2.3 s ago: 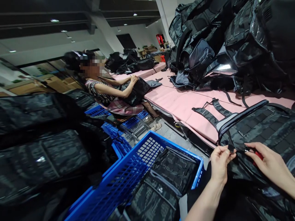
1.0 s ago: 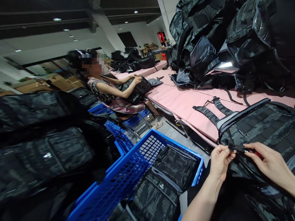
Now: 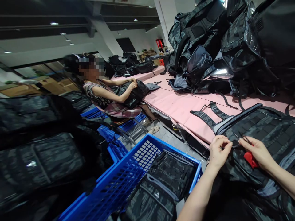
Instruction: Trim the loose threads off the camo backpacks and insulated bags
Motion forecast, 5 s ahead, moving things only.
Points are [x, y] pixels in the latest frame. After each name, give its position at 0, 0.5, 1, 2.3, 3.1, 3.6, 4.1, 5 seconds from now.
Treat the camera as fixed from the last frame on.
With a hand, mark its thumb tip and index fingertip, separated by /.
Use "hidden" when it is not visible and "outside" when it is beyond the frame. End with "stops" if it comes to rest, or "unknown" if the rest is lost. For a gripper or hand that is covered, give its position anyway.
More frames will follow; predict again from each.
left hand: [230, 142]/[232, 144] [225, 141]/[223, 145] [225, 142]/[224, 145] [226, 142]/[224, 144] [237, 154]/[236, 152] [235, 154]/[234, 152] [236, 154]/[235, 152] [237, 153]/[236, 152]

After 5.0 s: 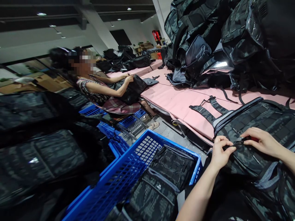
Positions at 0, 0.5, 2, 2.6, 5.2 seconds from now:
camo backpack with webbing and grey trim: [261, 131] [261, 131] [260, 134] [261, 134] [273, 159]
red-handled thread snips: [250, 139] [250, 139] [266, 129] [255, 136] [280, 133]
left hand: [236, 148]/[235, 146] [236, 147]/[235, 145] [246, 145]/[244, 152] [231, 128]/[232, 130] [247, 119]/[252, 117]
right hand: [243, 141]/[242, 139] [244, 141]/[243, 140] [256, 127]/[259, 129] [249, 133]/[251, 136] [274, 126]/[264, 128]

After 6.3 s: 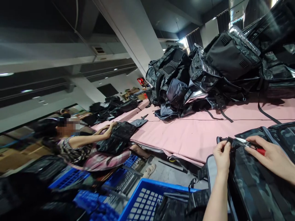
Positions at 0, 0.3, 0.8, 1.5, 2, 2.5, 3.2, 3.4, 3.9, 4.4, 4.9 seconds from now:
red-handled thread snips: [254, 147] [248, 149] [249, 148] [250, 149] stops
left hand: [229, 142]/[231, 144] [226, 143]/[228, 146] [226, 143]/[227, 149] [227, 144]/[227, 150] [228, 143]/[227, 151] [227, 143]/[227, 151] [230, 144]/[229, 149] [230, 145]/[229, 150] [229, 144]/[229, 148] [229, 144]/[230, 149] [230, 144]/[231, 147]
right hand: [248, 149]/[246, 143] [240, 150]/[239, 144] [241, 150]/[240, 143] stops

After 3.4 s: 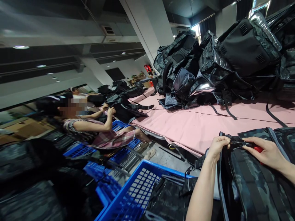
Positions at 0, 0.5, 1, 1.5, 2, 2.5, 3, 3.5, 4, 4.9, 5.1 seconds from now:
left hand: [232, 140]/[230, 145] [231, 139]/[230, 143] [232, 139]/[231, 144] [232, 139]/[232, 142] [233, 139]/[233, 142] [229, 140]/[231, 141] [230, 141]/[236, 143] [227, 141]/[230, 141] [233, 134]/[235, 137] [238, 141]/[240, 140] [238, 141]/[241, 141]
right hand: [245, 147]/[242, 140] [247, 145]/[245, 141] [245, 147]/[243, 142] [245, 146]/[244, 141] [246, 145]/[244, 141] [248, 143]/[248, 140] [247, 148]/[246, 144] [250, 145]/[249, 142] [251, 143]/[255, 141] [248, 141]/[250, 140] [249, 142]/[251, 140]

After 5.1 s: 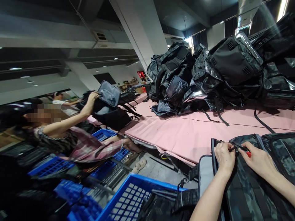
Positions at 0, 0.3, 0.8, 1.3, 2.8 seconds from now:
red-handled thread snips: [244, 150] [245, 150] [245, 150] [245, 151] [250, 144]
left hand: [230, 148]/[234, 148] [231, 149]/[233, 148] [231, 149]/[234, 148] [231, 149]/[234, 148] [232, 138]/[231, 140]
right hand: [241, 149]/[243, 147] [241, 149]/[243, 147] [241, 149]/[242, 147] [242, 149]/[243, 147] [244, 142]/[246, 141]

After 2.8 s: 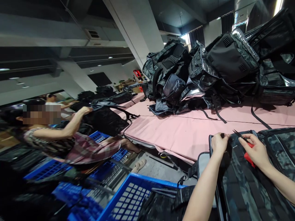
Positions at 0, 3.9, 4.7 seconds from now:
camo backpack with webbing and grey trim: [250, 176] [246, 150] [247, 150]
red-handled thread snips: [246, 141] [292, 193] [264, 192]
left hand: [228, 135]/[227, 137] outside [235, 180]/[235, 181]
right hand: [240, 139]/[241, 138] [293, 179]/[289, 179] [259, 191]/[257, 186]

